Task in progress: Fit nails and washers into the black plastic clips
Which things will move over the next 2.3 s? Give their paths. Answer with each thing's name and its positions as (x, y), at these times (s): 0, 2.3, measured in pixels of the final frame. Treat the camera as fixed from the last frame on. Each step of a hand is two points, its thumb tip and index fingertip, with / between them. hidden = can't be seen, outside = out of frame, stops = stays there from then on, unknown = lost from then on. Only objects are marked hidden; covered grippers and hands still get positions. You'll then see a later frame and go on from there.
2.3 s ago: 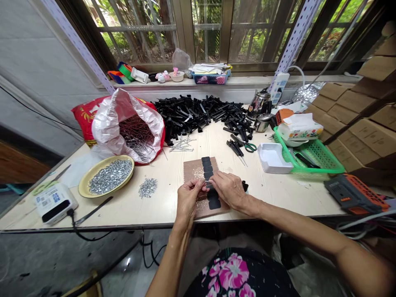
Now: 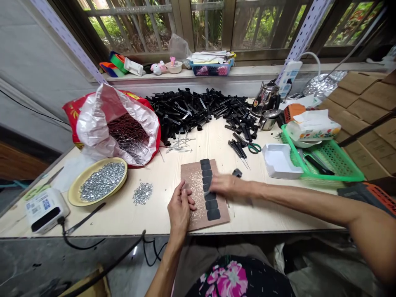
left hand: (187, 189)/(184, 181) (157, 203)/(157, 192)
right hand: (212, 182)/(211, 184) (262, 162)/(258, 160)

